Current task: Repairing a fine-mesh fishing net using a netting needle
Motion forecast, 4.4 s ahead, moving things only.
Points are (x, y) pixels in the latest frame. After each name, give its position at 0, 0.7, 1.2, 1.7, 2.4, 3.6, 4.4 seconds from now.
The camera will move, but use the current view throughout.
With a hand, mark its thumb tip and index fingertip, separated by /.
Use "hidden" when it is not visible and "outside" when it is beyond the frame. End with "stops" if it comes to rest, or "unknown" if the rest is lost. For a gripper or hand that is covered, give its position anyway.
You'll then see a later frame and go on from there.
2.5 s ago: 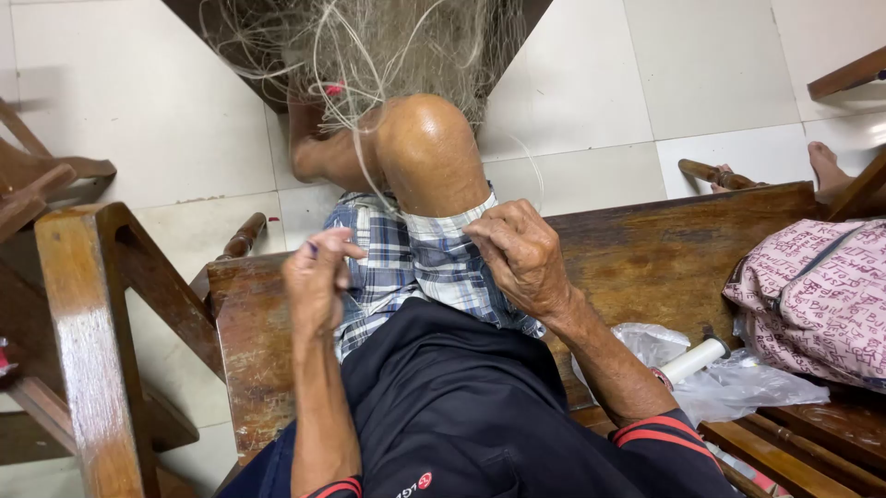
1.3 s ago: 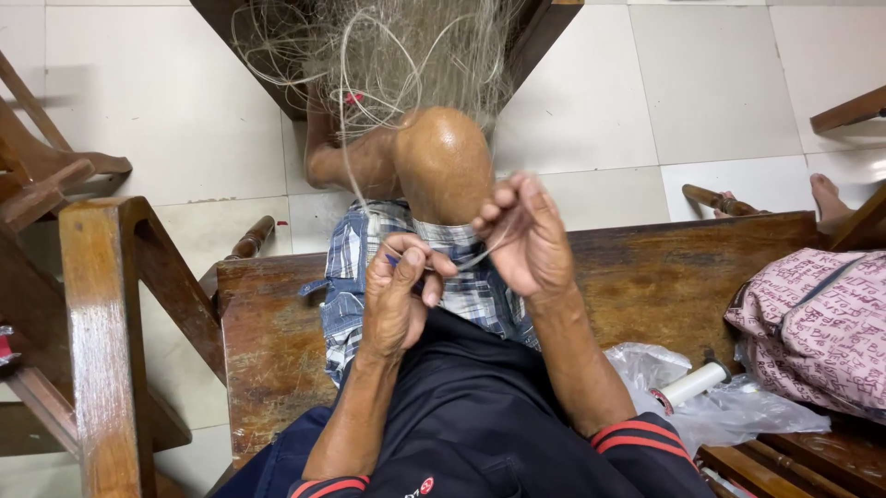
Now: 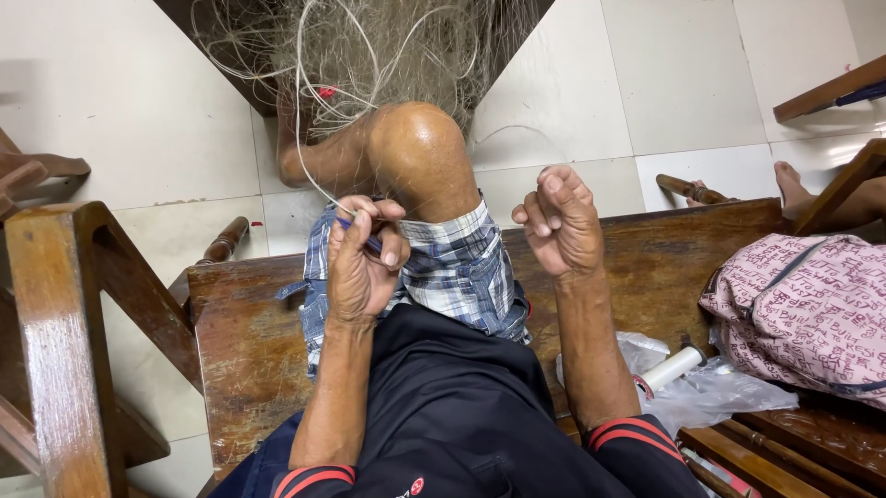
blue netting needle: (363, 237) (334, 219) (328, 221) (314, 229) (297, 222) (281, 219) (289, 215)
thick white nylon cord: (327, 196) (424, 215) (421, 207) (418, 206) (413, 193) (410, 191) (410, 167)
left hand: (365, 209)/(370, 210) (335, 191)/(338, 191) (330, 186)/(338, 184) (305, 194)/(315, 194) (283, 187)/(292, 186) (266, 178)/(274, 177) (280, 175)/(290, 175)
right hand: (549, 181)/(541, 176) (571, 174)/(563, 177) (571, 164)/(564, 167) (575, 150)/(567, 152) (577, 120)/(564, 120) (596, 98)/(577, 95) (581, 115)/(574, 119)

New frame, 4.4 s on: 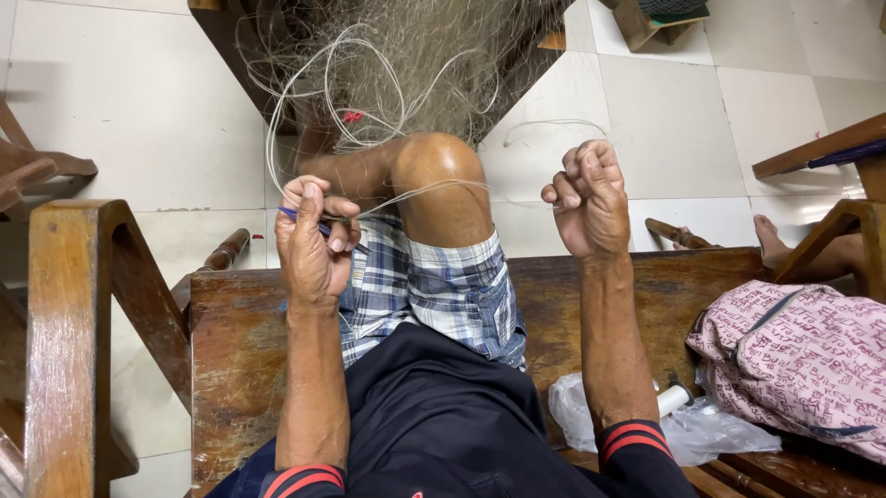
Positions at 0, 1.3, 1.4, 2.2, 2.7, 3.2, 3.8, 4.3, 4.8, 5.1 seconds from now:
blue netting needle: (313, 223) (307, 228) (304, 230) (286, 255) (250, 250) (267, 244) (303, 223) (293, 218) (309, 226) (329, 225)
thick white nylon cord: (432, 187) (469, 193) (468, 195) (434, 220) (405, 246) (406, 240) (445, 226) (456, 218) (455, 236) (465, 254)
left hand: (309, 185)/(318, 186) (323, 195)/(330, 200) (322, 198)/(329, 202) (316, 230)/(322, 233) (279, 222)/(287, 226) (280, 209)/(289, 212) (319, 195)/(327, 197) (313, 196)/(318, 200) (329, 204)/(334, 206) (348, 204)/(353, 206)
right hand: (590, 153)/(583, 156) (635, 154)/(631, 159) (630, 157)/(626, 163) (587, 191)/(583, 192) (561, 222)/(555, 217) (555, 209)/(547, 207) (558, 184)/(553, 178) (566, 184)/(562, 181) (548, 193)/(546, 191) (542, 191)/(544, 190)

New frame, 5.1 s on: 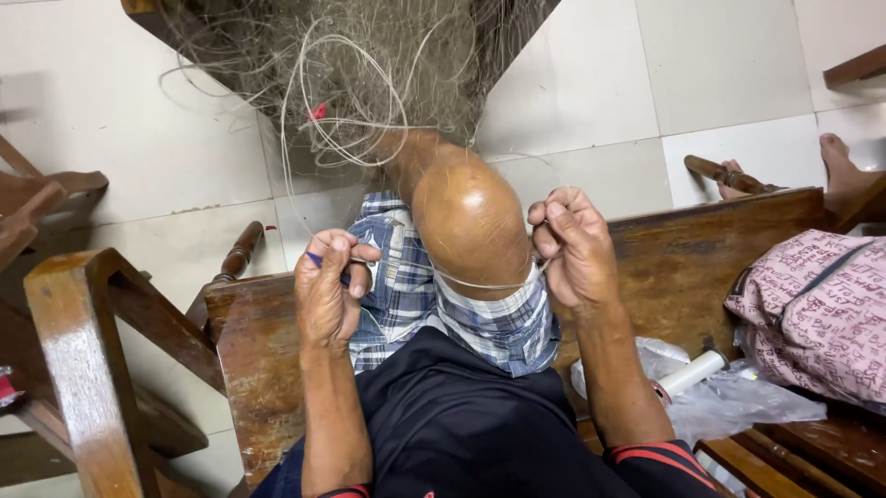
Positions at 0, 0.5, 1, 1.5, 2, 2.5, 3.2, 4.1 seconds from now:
blue netting needle: (324, 264) (356, 248) (347, 268) (330, 318) (294, 325) (294, 304) (205, 246) (335, 203)
thick white nylon cord: (468, 284) (487, 299) (487, 292) (485, 284) (473, 268) stops
left hand: (341, 239)/(346, 239) (376, 223)/(379, 223) (365, 253)/(374, 237) (343, 304)/(354, 296) (277, 319)/(314, 292) (261, 293)/(311, 266) (156, 217)/(240, 212) (316, 148)/(373, 171)
right hand: (551, 206)/(553, 203) (553, 209)/(561, 186) (565, 217)/(560, 177) (573, 225)/(585, 167) (630, 232)/(603, 170) (724, 220)/(672, 174) outside (460, 240)/(452, 182)

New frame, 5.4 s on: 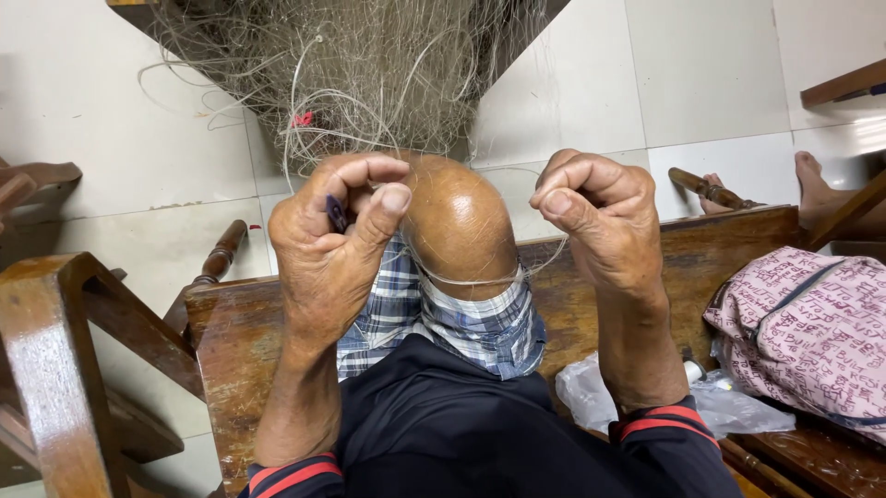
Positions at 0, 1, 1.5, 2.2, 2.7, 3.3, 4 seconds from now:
blue netting needle: (338, 214) (243, 200) (176, 197) (195, 221) (292, 200) (428, 192) (429, 169)
fine-mesh fishing net: (374, 72) (408, 67) (419, 68) (395, 80) (376, 92) (409, 87) (397, 66)
left hand: (401, 186)/(399, 170) (306, 159)/(311, 151) (235, 152)/(239, 147) (172, 199)/(179, 188) (291, 205)/(311, 190) (416, 192)/(425, 187) (411, 167)/(434, 152)
right hand: (546, 196)/(539, 200) (583, 186)/(570, 198) (592, 183)/(578, 195) (544, 210)/(544, 219) (506, 264)/(517, 272) (519, 252)/(528, 263) (515, 238)/(523, 249)

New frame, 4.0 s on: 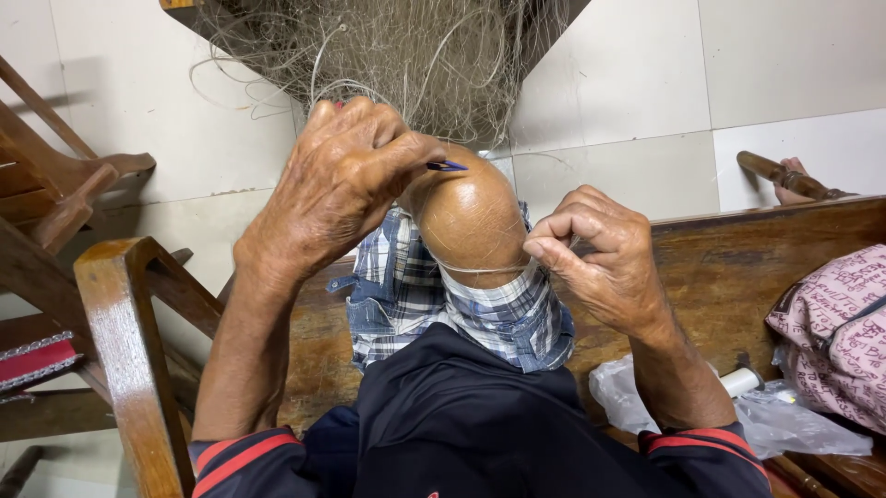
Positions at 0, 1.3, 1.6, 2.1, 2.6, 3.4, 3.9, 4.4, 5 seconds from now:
blue netting needle: (440, 166) (487, 178) (494, 174) (498, 166) (532, 196) (574, 202) (585, 187) (563, 119) (371, 223)
fine-mesh fishing net: (408, 62) (407, 50) (403, 51) (409, 43) (399, 56) (415, 38) (414, 43) (405, 55) (399, 54)
left hand: (422, 165)/(445, 149) (469, 167)/(470, 167) (478, 165)/(482, 166) (461, 156)/(471, 130) (344, 415)/(375, 438) (582, 186)/(608, 162) (568, 199)/(576, 183) (546, 140)/(570, 127) (409, 222)/(447, 161)
right hand: (529, 237)/(539, 248) (498, 204)/(501, 196) (511, 195)/(514, 189) (543, 175)/(551, 179) (590, 207)/(602, 216) (614, 210)/(634, 217) (603, 191)/(615, 192) (571, 183)/(580, 187) (500, 228)/(503, 228)

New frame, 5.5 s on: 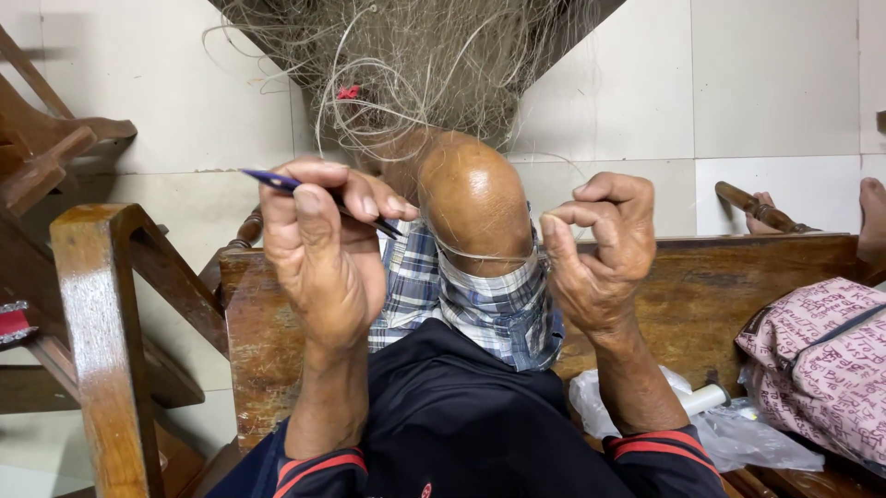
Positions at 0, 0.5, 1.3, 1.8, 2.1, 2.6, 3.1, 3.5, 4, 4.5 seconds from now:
blue netting needle: (321, 198) (420, 166) (406, 222) (397, 221) (417, 223) (483, 237) (486, 260) (442, 251) (385, 220) (379, 202)
left hand: (310, 193)/(340, 176) (420, 184)/(422, 184) (435, 225)/(420, 201) (427, 211)/(437, 214) (454, 209)/(463, 200) (516, 237)/(525, 227) (504, 255)/(513, 250) (472, 245)/(480, 252) (424, 214)/(436, 231) (420, 205)/(435, 221)
right hand: (552, 212)/(555, 215) (549, 220)/(552, 223) (562, 206)/(566, 212) (550, 210)/(554, 219) (527, 233)/(530, 241) (528, 246)/(524, 252) (525, 241)/(524, 247) (491, 227)/(494, 226) (468, 185)/(471, 183) (454, 202)/(438, 165)

